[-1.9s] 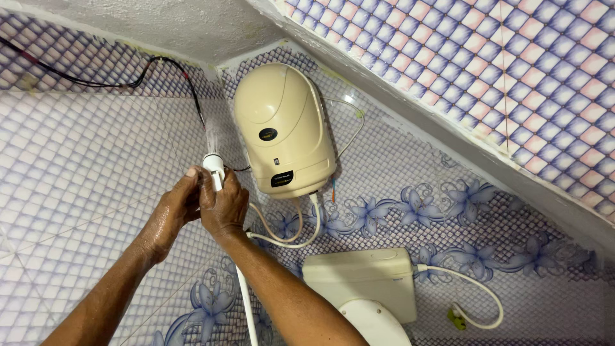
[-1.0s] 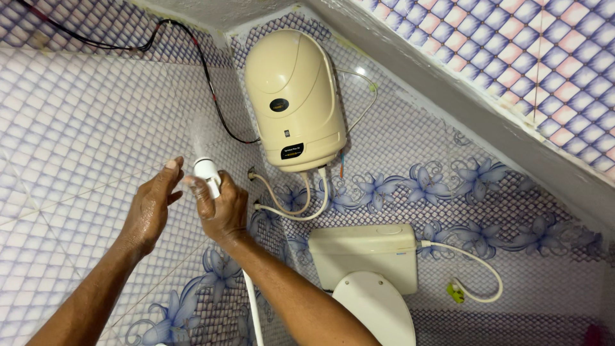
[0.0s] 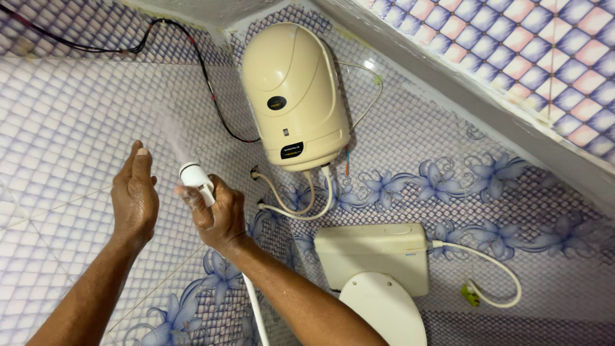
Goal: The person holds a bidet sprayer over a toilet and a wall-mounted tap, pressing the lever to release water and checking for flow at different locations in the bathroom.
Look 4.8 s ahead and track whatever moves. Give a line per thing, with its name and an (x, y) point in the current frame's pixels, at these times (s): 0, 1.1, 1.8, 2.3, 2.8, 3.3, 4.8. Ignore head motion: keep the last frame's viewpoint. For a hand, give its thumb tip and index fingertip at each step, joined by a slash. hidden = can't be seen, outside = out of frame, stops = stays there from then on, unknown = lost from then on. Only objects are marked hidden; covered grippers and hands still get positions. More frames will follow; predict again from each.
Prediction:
white bidet sprayer with hose: (200, 185) (233, 187) (229, 208) (236, 200) (253, 190) (251, 195) (227, 212)
left hand: (140, 152)/(138, 145) (208, 167)/(206, 165) (206, 176)/(211, 170) (210, 175)/(214, 167) (222, 161)/(223, 154) (230, 164)/(231, 158) (187, 218)/(193, 202)
right hand: (184, 190)/(193, 196) (218, 191)/(226, 196) (217, 212)/(218, 212) (220, 200)/(230, 205) (238, 188)/(243, 193) (240, 198)/(246, 201) (223, 209)/(219, 225)

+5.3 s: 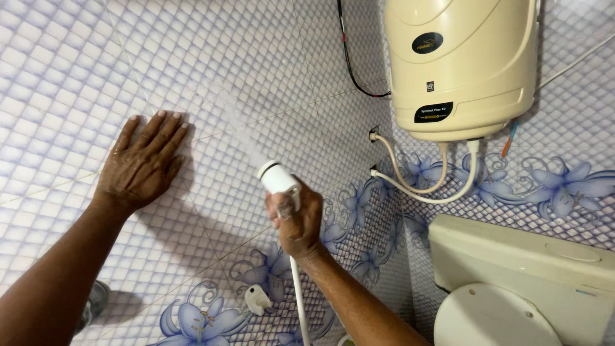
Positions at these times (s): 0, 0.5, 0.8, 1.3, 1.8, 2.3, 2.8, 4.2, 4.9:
white bidet sprayer with hose: (284, 188) (254, 176) (224, 138) (147, 54) (104, 138) outside outside hidden hidden
left hand: (184, 159)/(185, 124) (131, 175)/(141, 154) (96, 197)/(105, 185) (48, 169)/(66, 165) (95, 302)/(127, 278) outside outside unknown
right hand: (283, 194)/(271, 201) (249, 181)/(242, 193) (217, 134)/(214, 157) (119, 68)/(113, 64) (63, 152)/(81, 140) outside outside unknown

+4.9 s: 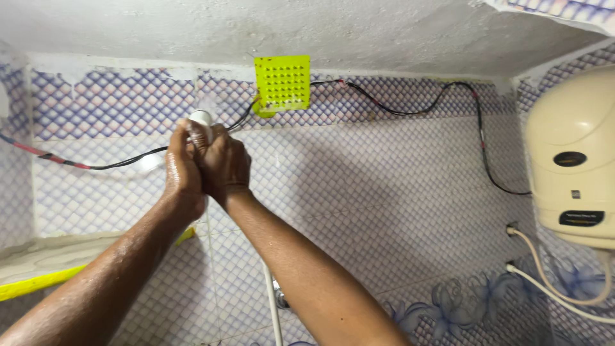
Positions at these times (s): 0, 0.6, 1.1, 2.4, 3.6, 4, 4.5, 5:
white bidet sprayer with hose: (204, 129) (195, 139) (191, 142) (219, 221) outside (284, 344) (296, 322) (307, 305)
left hand: (178, 124)/(211, 127) (168, 131)/(208, 144) (163, 144)/(186, 150) (189, 224)/(222, 217) (286, 345)/(299, 332) (278, 292)/(290, 291) (302, 284)/(300, 277) (298, 290)/(299, 279)
right hand: (190, 123)/(209, 138) (184, 144)/(193, 146) (189, 145)/(178, 163) (211, 237)/(214, 233) outside/(296, 332) outside/(291, 321) (291, 335)/(299, 297) (301, 311)/(309, 286)

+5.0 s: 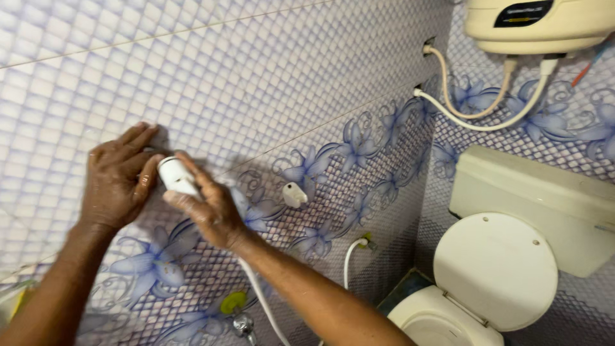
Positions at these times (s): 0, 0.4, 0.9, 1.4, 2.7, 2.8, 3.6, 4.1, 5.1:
white bidet sprayer with hose: (181, 182) (174, 206) (176, 198) (195, 191) (166, 188) (168, 188) (171, 196) (181, 194) (171, 187)
left hand: (165, 162)/(164, 147) (168, 161)/(160, 157) (169, 178)/(159, 160) (169, 176)/(163, 150) (164, 175)/(159, 162) (170, 176)/(164, 159) (162, 175)/(160, 162) (160, 160)/(166, 132) (160, 167)/(157, 161)
right hand: (169, 195)/(180, 153) (148, 226)/(161, 188) (148, 216)/(160, 178) (166, 212)/(179, 165) (132, 207)/(143, 170) (135, 208)/(145, 168) (137, 218)/(154, 175) (150, 216)/(171, 173) (135, 209)/(146, 174)

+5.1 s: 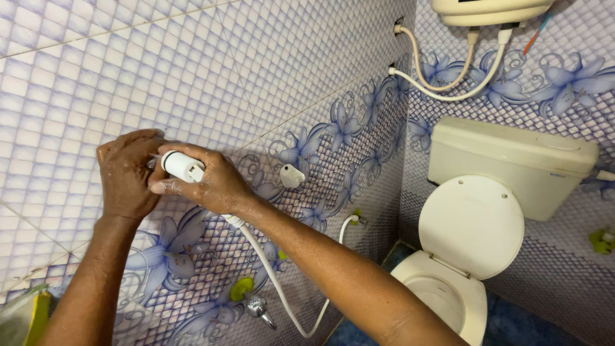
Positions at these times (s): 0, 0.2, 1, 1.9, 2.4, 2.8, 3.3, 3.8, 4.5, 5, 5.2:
white bidet sprayer with hose: (187, 169) (195, 176) (195, 185) (174, 192) (216, 203) (250, 182) (292, 172) (321, 149) (363, 123) (391, 115) (400, 111)
left hand: (175, 151)/(167, 146) (180, 170)/(164, 142) (167, 207)/(155, 181) (131, 176)/(128, 159) (203, 188)/(215, 190) (253, 167)/(257, 151) (271, 118)/(282, 120) (295, 95)/(301, 94) (340, 96)/(345, 96) (383, 96)/(387, 111) (396, 90)/(399, 103)
right hand: (158, 192)/(160, 159) (167, 198)/(169, 166) (163, 207)/(169, 167) (140, 216)/(152, 174) (182, 217)/(198, 183) (222, 192)/(236, 172) (269, 177)/(285, 149) (305, 152)/(312, 133) (356, 123)/(373, 107) (385, 113)/(388, 114) (393, 107)/(396, 108)

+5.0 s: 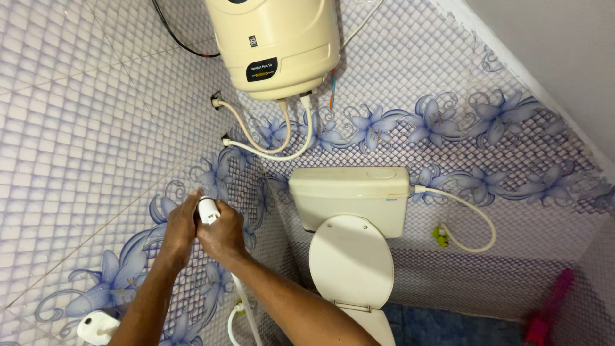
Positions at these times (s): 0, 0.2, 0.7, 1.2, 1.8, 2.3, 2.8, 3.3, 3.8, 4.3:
white bidet sprayer with hose: (209, 212) (219, 206) (216, 189) (238, 181) (253, 179) (261, 179) (245, 188) (243, 194) (253, 195) (257, 192)
left hand: (195, 193)/(210, 205) (205, 186)/(219, 193) (196, 173)/(211, 185) (214, 168)/(229, 179) (234, 176)/(246, 182) (242, 174)/(255, 189) (227, 176)/(222, 171) (208, 176)/(205, 174) (209, 177)/(202, 172) (215, 178)/(208, 176)
right hand: (201, 213)/(207, 212) (208, 204)/(213, 204) (203, 195)/(206, 192) (224, 182)/(248, 152) (243, 178)/(257, 160) (249, 176)/(266, 162) (230, 188)/(244, 172) (232, 198)/(240, 182) (243, 197)/(250, 184) (248, 195)/(253, 185)

